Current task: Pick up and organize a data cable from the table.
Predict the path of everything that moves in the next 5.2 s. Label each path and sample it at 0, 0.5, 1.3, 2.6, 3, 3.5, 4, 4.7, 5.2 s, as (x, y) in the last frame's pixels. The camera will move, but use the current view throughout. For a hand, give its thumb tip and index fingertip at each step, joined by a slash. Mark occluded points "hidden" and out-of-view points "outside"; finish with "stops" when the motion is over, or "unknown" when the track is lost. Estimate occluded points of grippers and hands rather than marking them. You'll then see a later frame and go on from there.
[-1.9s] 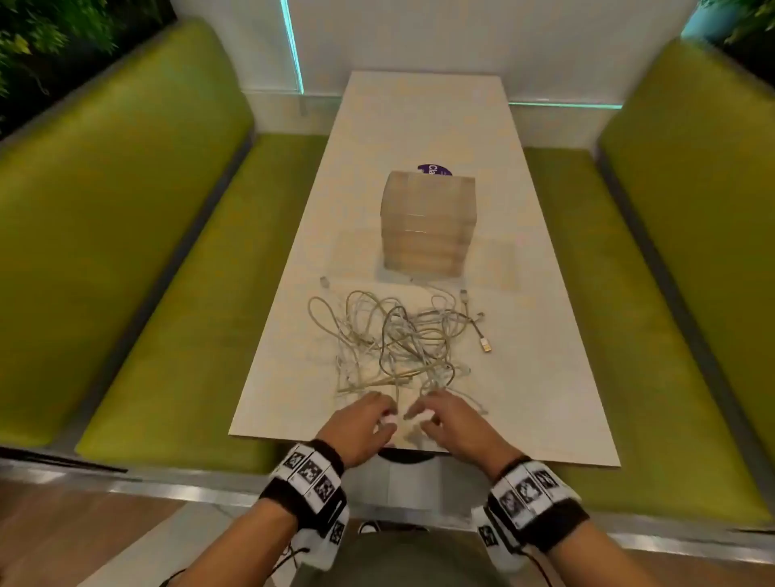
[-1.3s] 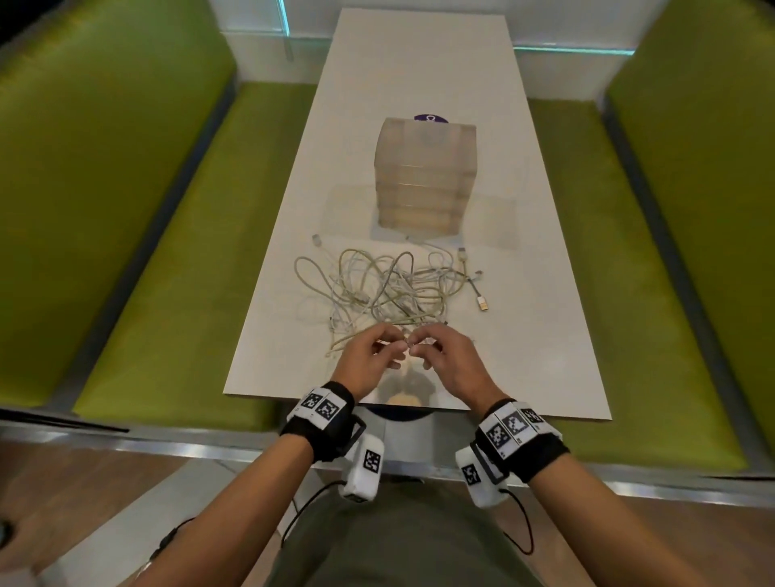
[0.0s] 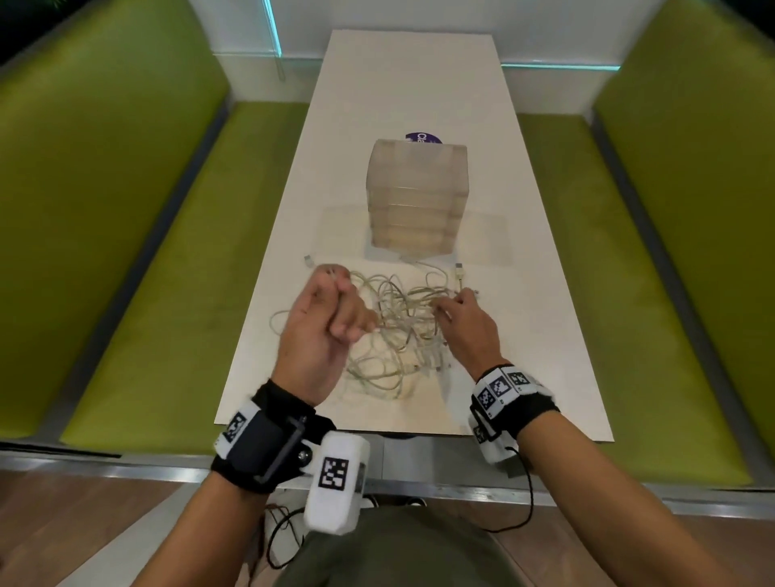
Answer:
grey braided data cable: (387, 309) (393, 314) (388, 320) (392, 295) (394, 291) (400, 270) (392, 286) (400, 293) (371, 307)
left hand: (330, 271)/(351, 292) (409, 309)/(414, 302) (407, 334)/(395, 331) (385, 272)/(372, 296) (408, 300)/(402, 302) (411, 280)/(414, 295) (405, 293)/(393, 311) (399, 306)/(393, 316) (374, 312)/(368, 324)
right hand: (435, 309)/(433, 306) (407, 313)/(401, 314) (402, 315)/(403, 316) (442, 313)/(443, 318) (423, 309)/(424, 311) (431, 311)/(437, 319) (434, 305)/(429, 309) (418, 311)/(420, 303) (442, 316)/(436, 304)

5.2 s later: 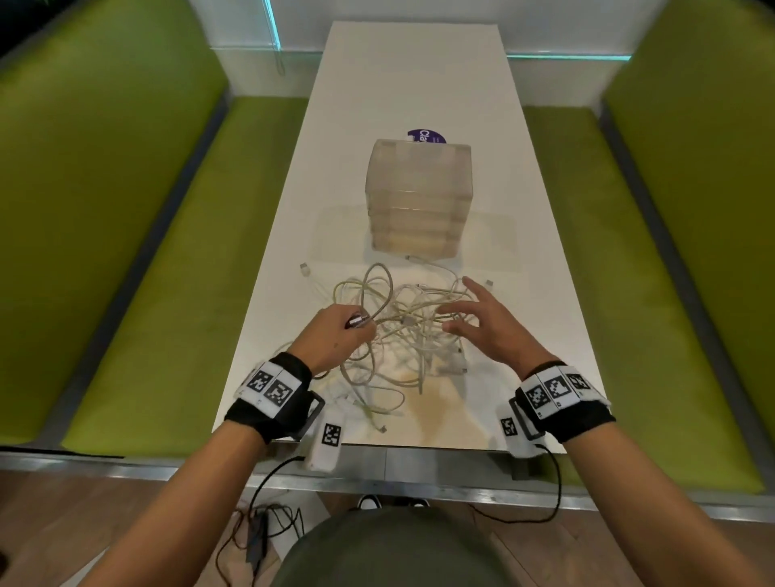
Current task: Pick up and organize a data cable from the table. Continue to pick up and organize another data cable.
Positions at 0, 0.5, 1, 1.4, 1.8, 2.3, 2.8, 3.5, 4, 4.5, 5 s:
grey braided data cable: (371, 317) (365, 399) (344, 425) (344, 445) (339, 451) (322, 454) (339, 430) (336, 434) (324, 433) (322, 425) (340, 421)
yellow data cable: (378, 351) (378, 351) (378, 351) (378, 351) (378, 351) (371, 368) (373, 361) (372, 364) (371, 374) stops
left hand: (373, 323)/(367, 335) (378, 403)/(369, 410) (349, 358)/(352, 356) (334, 365)/(348, 385) (324, 357)/(329, 377) (328, 373)/(322, 382) (347, 391)/(349, 395) (342, 361)/(357, 364) (337, 358)/(350, 363) (306, 345)/(328, 353) (314, 349)/(334, 347)
right hand: (444, 326)/(438, 313) (395, 387)/(388, 370) (415, 427)/(407, 426) (436, 500)/(388, 463) (440, 466)/(375, 446) (388, 431)/(381, 428) (381, 396)/(375, 394) (367, 387)/(368, 390) (361, 417)/(367, 413) (356, 421)/(357, 416) (372, 412)/(371, 401)

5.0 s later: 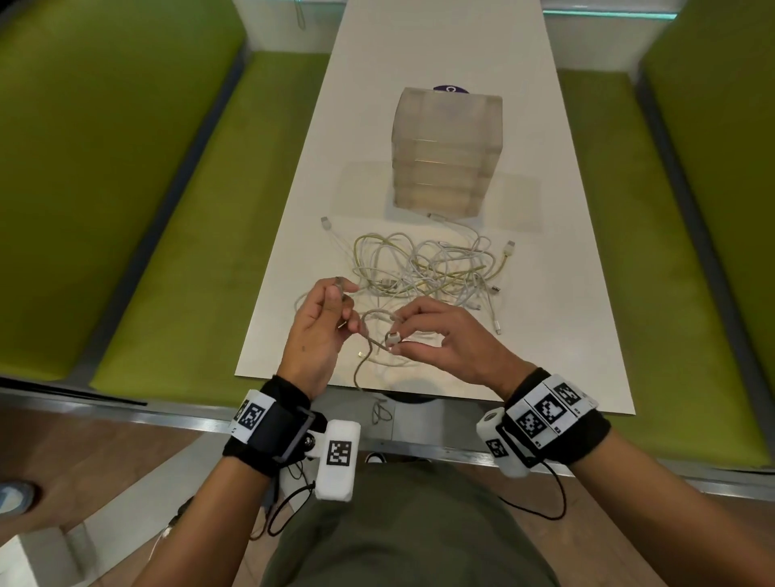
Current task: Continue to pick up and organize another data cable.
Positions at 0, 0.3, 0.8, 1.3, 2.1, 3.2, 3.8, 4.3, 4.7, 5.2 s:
grey braided data cable: (363, 357) (361, 362) (370, 378) (374, 383) (351, 373) (391, 373) (374, 365) (364, 365) (378, 364) (338, 341)
yellow data cable: (409, 284) (412, 292) (411, 290) (412, 290) (411, 293) (411, 293) (414, 297) (415, 295) (402, 298) (371, 293)
left hand: (340, 287)/(359, 287) (352, 302)/(366, 288) (370, 319)/(388, 328) (395, 358)/(391, 322) (354, 319)/(361, 325) (394, 369)/(394, 365) (348, 319)/(359, 305) (341, 287)/(348, 284) (389, 306)/(398, 302) (265, 245)/(286, 250)
right hand: (394, 351)/(393, 342) (395, 370)/(388, 365) (407, 345)/(399, 336) (401, 364)/(395, 359) (410, 367)/(410, 366) (418, 365)/(417, 363) (416, 384)/(425, 385) (415, 358)/(412, 359) (398, 311)/(406, 308) (430, 304)/(429, 313)

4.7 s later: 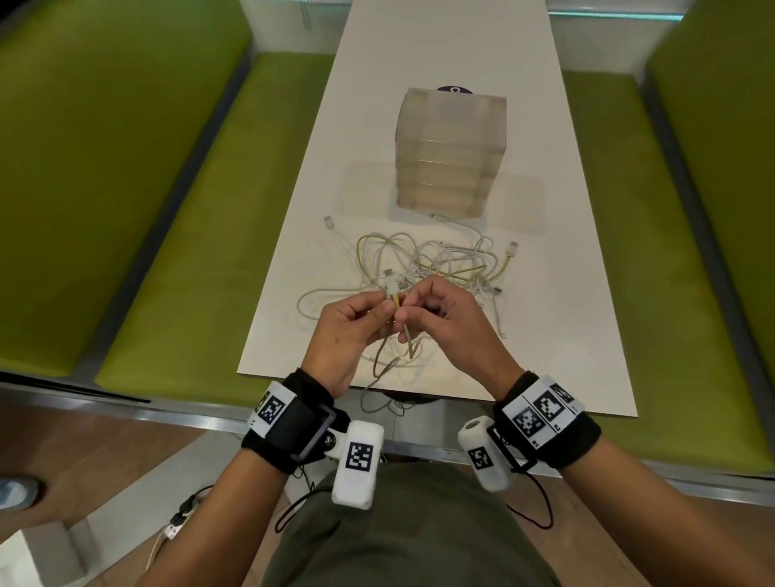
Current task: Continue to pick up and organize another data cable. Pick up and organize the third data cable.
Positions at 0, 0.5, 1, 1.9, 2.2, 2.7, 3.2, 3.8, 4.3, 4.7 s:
tangle of white data cables: (430, 269) (422, 280) (416, 288) (426, 287) (429, 282) (439, 288) stops
grey braided data cable: (379, 363) (339, 339) (351, 341) (360, 332) (396, 342) (379, 312) (387, 335) (332, 322) (385, 346) (383, 347)
yellow data cable: (403, 297) (373, 291) (394, 264) (385, 299) (423, 297) (377, 268) (403, 291) (323, 255) (428, 277) (422, 276)
left hand: (391, 305)/(400, 301) (268, 243)/(289, 248) (378, 272)/(383, 274) (346, 240)/(354, 263) (428, 268)/(415, 291) (355, 227)/(355, 248) (414, 255)/(408, 277) (307, 221)/(301, 246) (420, 263)/(418, 283) (406, 255)/(399, 279)
right hand: (400, 310)/(408, 307) (432, 304)/(431, 313) (426, 267)/(422, 273) (434, 268)/(425, 270) (423, 272)/(421, 279) (433, 264)/(434, 268) (421, 265)/(414, 270) (448, 260)/(449, 262) (412, 268)/(411, 270) (424, 267)/(431, 264)

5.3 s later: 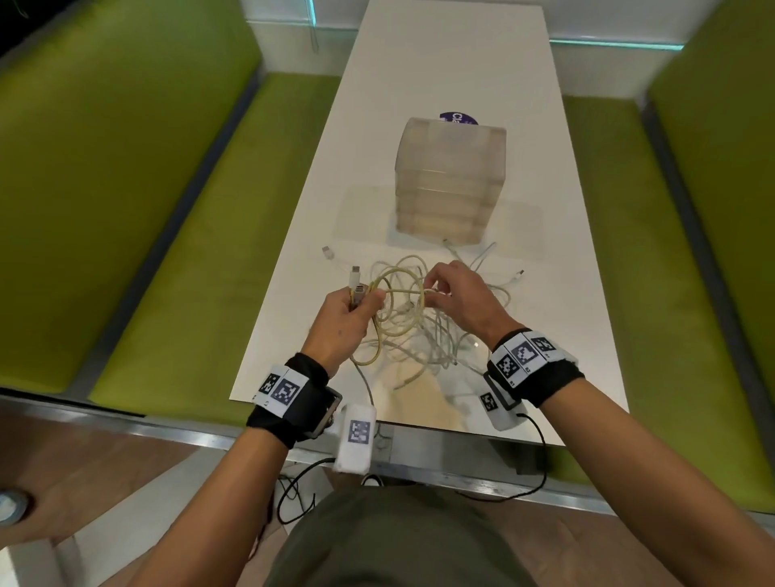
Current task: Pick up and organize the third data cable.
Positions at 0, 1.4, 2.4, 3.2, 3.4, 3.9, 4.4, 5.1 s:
grey braided data cable: (362, 375) (360, 403) (342, 388) (347, 389) (345, 386) (355, 387) (348, 395) (344, 393)
yellow data cable: (394, 309) (391, 354) (414, 396) (396, 392) (364, 402) (396, 375) (344, 399) (344, 387)
left hand: (380, 288)/(378, 311) (390, 331)/(383, 354) (323, 293)/(338, 311) (333, 293)/(348, 311) (330, 294)/(346, 312) (333, 286)/(350, 306) (332, 296)/(348, 315) (344, 318)/(362, 321)
right hand: (422, 298)/(426, 289) (409, 333)/(388, 302) (427, 459)/(407, 425) (350, 484)/(362, 485) (375, 438)/(366, 435) (414, 390)/(414, 377) (393, 407)/(397, 390) (414, 365)/(405, 357)

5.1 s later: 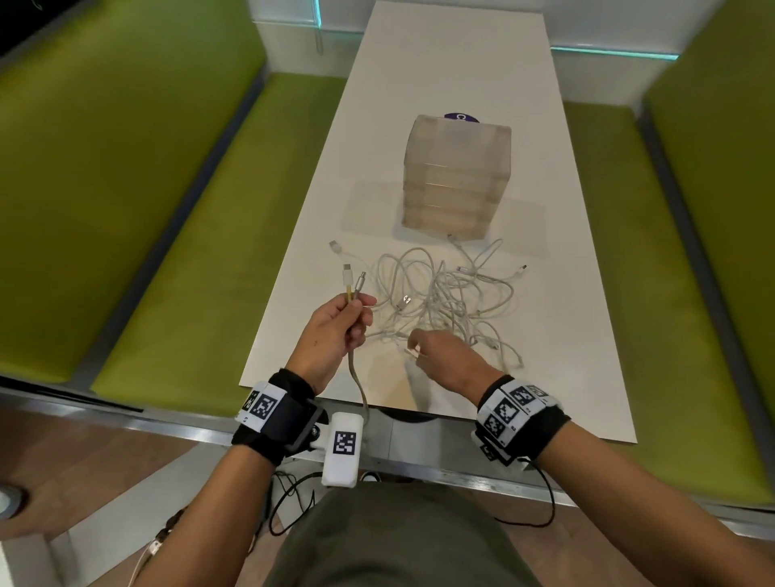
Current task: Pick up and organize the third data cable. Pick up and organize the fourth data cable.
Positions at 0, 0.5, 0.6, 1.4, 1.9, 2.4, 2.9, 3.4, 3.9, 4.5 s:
tangle of white data cables: (438, 300) (442, 293) (442, 292) (436, 282) (441, 286) (438, 284) (445, 281) (429, 286) (429, 285) (420, 276)
grey braided data cable: (356, 375) (389, 372) (393, 373) (387, 354) (376, 367) (362, 357) (372, 373) (351, 359) (388, 362) (383, 345)
yellow data cable: (356, 369) (383, 366) (386, 364) (369, 350) (366, 346) (340, 330) (390, 304) (338, 318) (383, 284) (363, 261)
left hand: (356, 303)/(374, 305) (394, 301)/(413, 298) (398, 303)/(415, 301) (359, 263)/(371, 274) (406, 281)/(401, 311) (368, 259)/(373, 275) (415, 301)/(399, 318) (361, 268)/(365, 289) (410, 275)/(405, 284) (389, 250)/(389, 257)
right hand: (420, 353)/(412, 345) (400, 313)/(400, 311) (402, 312)/(404, 315) (414, 282)/(416, 287) (405, 289)/(417, 290) (427, 282)/(427, 289) (412, 288)/(417, 292) (434, 295)/(435, 296) (418, 310)/(420, 308) (427, 277)/(433, 274)

